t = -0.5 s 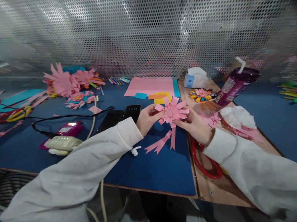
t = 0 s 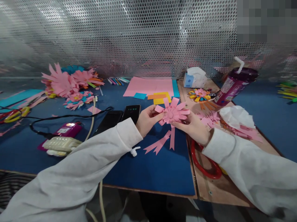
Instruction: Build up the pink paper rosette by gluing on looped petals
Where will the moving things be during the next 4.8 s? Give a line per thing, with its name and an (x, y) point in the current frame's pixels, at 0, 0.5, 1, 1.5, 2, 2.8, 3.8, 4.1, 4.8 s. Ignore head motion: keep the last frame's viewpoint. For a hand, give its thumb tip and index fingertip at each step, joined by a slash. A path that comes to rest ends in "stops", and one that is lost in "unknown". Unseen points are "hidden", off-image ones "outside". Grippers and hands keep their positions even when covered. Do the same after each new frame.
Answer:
left hand: (168, 114)/(164, 113) (167, 114)/(163, 112) (168, 114)/(164, 113) (164, 111)/(161, 109) (167, 115)/(163, 114) (166, 115)/(164, 111) (166, 115)/(163, 106) (163, 111)/(157, 101) (169, 118)/(161, 103)
right hand: (171, 122)/(173, 111) (176, 116)/(175, 113) (171, 121)/(171, 114) (179, 117)/(187, 102) (173, 125)/(171, 124) (173, 126)/(170, 123) (178, 126)/(172, 129) (180, 118)/(179, 110) (178, 115)/(181, 106)

